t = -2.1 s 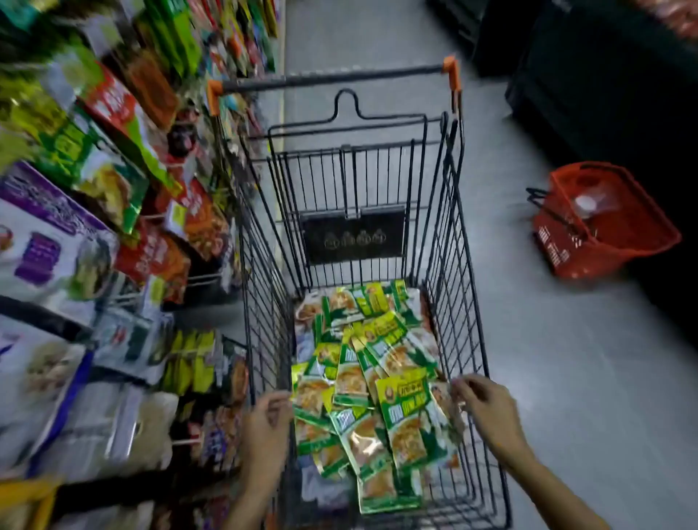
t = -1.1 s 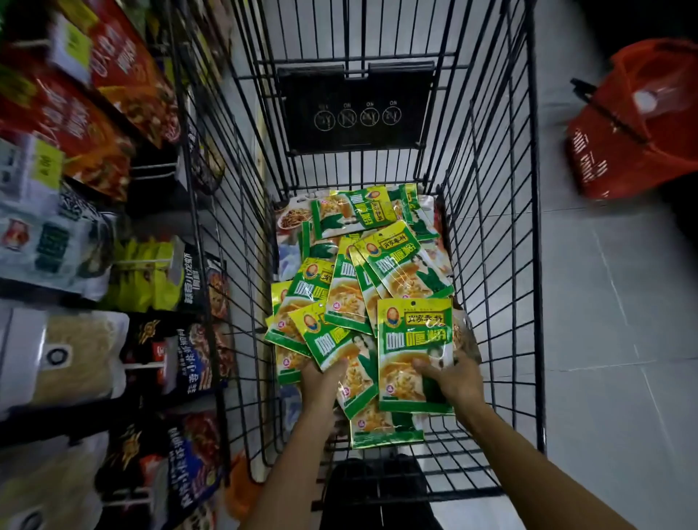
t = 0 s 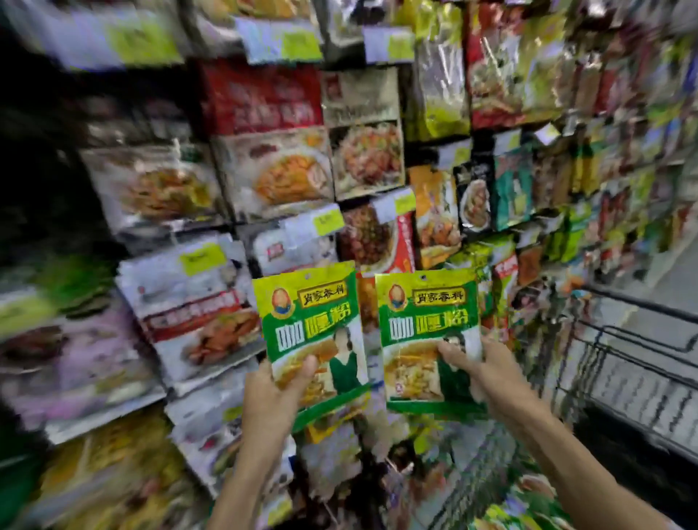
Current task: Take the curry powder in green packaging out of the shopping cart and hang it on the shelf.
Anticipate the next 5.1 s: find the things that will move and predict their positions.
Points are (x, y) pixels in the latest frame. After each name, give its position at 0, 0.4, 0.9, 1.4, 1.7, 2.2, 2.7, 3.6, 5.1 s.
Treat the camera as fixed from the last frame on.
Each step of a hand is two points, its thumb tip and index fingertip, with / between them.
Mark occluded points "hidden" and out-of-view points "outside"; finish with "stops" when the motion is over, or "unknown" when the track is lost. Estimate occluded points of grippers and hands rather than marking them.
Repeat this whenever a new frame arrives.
green curry powder packet: (430, 342) (215, 276) (28, 184) (9, 163) (26, 166) (40, 168) hidden hidden hidden
green curry powder packet: (313, 341) outside outside outside outside outside outside outside hidden
left hand: (315, 354)/(309, 347) outside outside outside outside outside outside outside (468, 448)/(467, 459)
right hand: (437, 340)/(453, 368) (229, 269)/(228, 279) (21, 165)/(45, 188) (4, 145)/(19, 168) (17, 155)/(47, 177) (23, 154)/(78, 164) outside (5, 124)/(30, 155) (578, 510)/(567, 529)

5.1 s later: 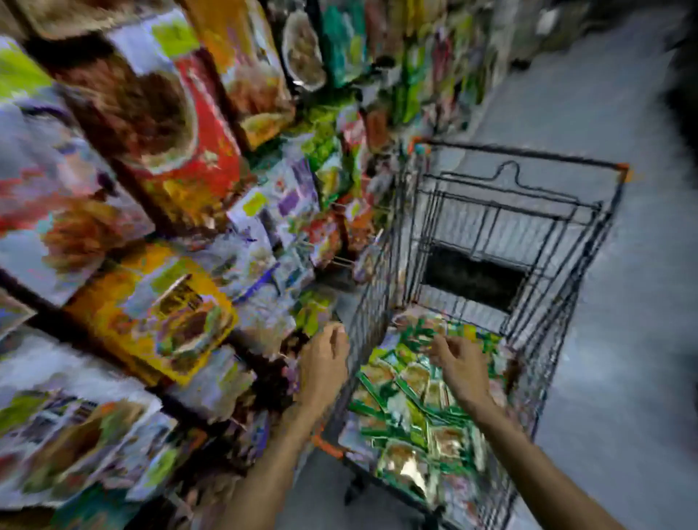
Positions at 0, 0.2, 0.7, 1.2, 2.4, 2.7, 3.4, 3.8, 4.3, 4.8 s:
green curry powder packet: hidden (465, 380) (465, 380) (466, 382) (290, 105) outside hidden hidden hidden hidden
green curry powder packet: hidden hidden (419, 370) (424, 373) (51, 96) hidden hidden hidden hidden hidden
left hand: (339, 330)/(341, 340) (379, 362)/(379, 373) (407, 372)/(403, 366) (425, 386)/(412, 373) (98, 134)/(78, 124) unknown
right hand: (434, 340)/(428, 358) (465, 393)/(463, 414) (477, 403)/(486, 405) (465, 401)/(499, 405) (299, 136)/(312, 155) outside unknown

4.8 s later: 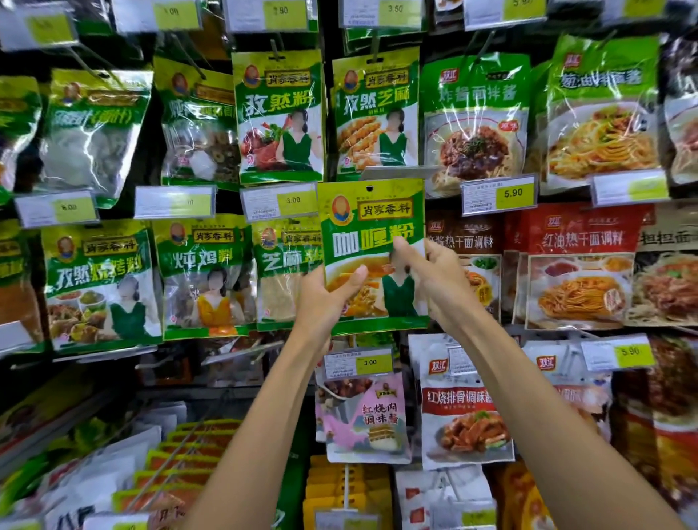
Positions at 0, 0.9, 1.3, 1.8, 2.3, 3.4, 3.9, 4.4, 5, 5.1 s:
green curry powder packet: (374, 257) (397, 267) (386, 262) stops
green curry powder packet: hidden hidden hidden hidden hidden hidden hidden outside outside (611, 340)
green curry powder packet: hidden hidden hidden hidden hidden outside outside outside (540, 367) (471, 332)
left hand: (368, 267)/(363, 263) (309, 205)/(297, 177) (310, 206)/(296, 178) (350, 249)/(349, 229) outside outside outside outside (527, 368)/(515, 354) (470, 333)/(452, 318)
right hand: (394, 236)/(387, 266) (411, 260)/(425, 274) (399, 251)/(407, 260) (455, 264)/(454, 262) outside unknown

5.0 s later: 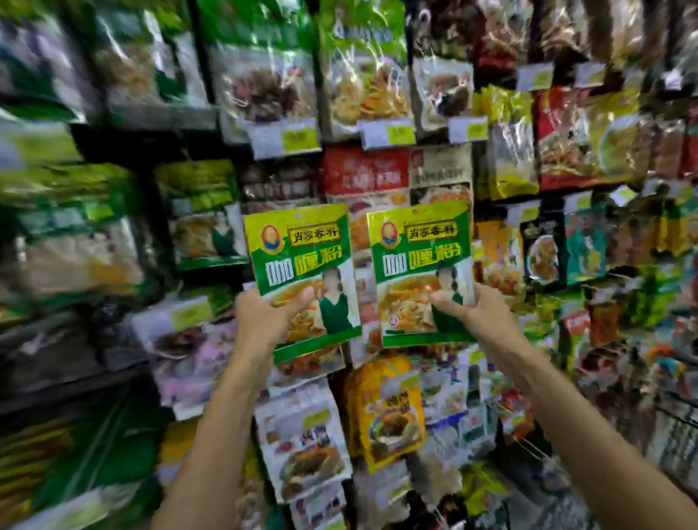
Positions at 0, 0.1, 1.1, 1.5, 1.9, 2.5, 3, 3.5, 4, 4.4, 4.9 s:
green curry powder packet: (422, 273) (375, 254) (203, 215) (209, 214) (205, 185) hidden hidden hidden hidden hidden hidden
green curry powder packet: (303, 280) (250, 262) (60, 211) (85, 213) (150, 216) (212, 219) (215, 218) (211, 214) stops
left hand: (312, 286)/(299, 276) (258, 264)/(241, 254) (68, 220)/(38, 209) (92, 223)/(67, 211) (151, 229)/(133, 226) (43, 151)/(14, 113) (46, 151)/(14, 115) (46, 150)/(14, 115) (104, 189)/(101, 170) (428, 372)/(429, 385) outside
right hand: (427, 294)/(441, 308) (380, 276)/(391, 283) (208, 216)/(234, 222) (213, 214)/(239, 224) (180, 193)/(180, 213) (227, 202)/(224, 216) (230, 202)/(230, 219) (214, 211)/(229, 223) (258, 219)/(258, 222) (492, 383)/(486, 404) outside

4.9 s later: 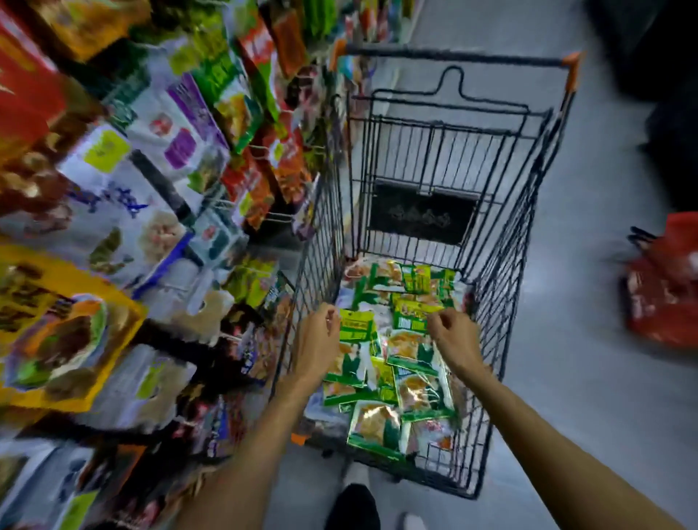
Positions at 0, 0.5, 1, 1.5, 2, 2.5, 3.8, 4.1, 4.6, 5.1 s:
green curry powder packet: (414, 331) (415, 333) (417, 339) (423, 329) (396, 239) hidden hidden hidden hidden hidden
green curry powder packet: (349, 348) (349, 348) (351, 346) (360, 343) (288, 259) hidden hidden hidden hidden hidden
left hand: (336, 310)/(337, 319) (335, 345)/(332, 343) (352, 356)/(328, 336) (357, 351)/(348, 342) (295, 268)/(287, 266) unknown
right hand: (433, 316)/(434, 338) (420, 353)/(430, 363) (410, 357)/(435, 365) (416, 350)/(431, 347) (403, 257)/(409, 260) unknown

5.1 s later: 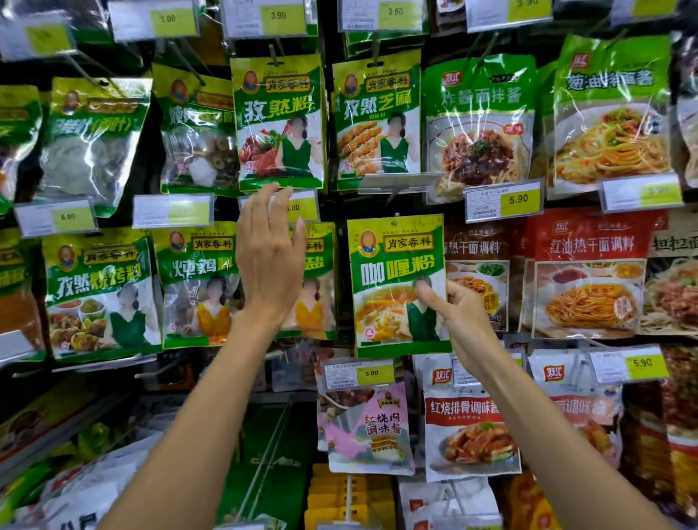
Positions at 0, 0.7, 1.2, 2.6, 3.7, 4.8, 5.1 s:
green curry powder packet: (399, 284) (396, 274) (385, 269) hidden hidden hidden (412, 252)
green curry powder packet: hidden hidden hidden hidden hidden outside (586, 400)
green curry powder packet: outside outside outside outside outside outside (440, 365)
left hand: (296, 215)/(283, 193) (293, 214)/(280, 188) (293, 214)/(282, 186) outside outside (665, 524)/(674, 529) (408, 340)/(413, 347)
right hand: (416, 282)/(411, 284) (413, 272)/(407, 281) (406, 266)/(409, 276) unknown

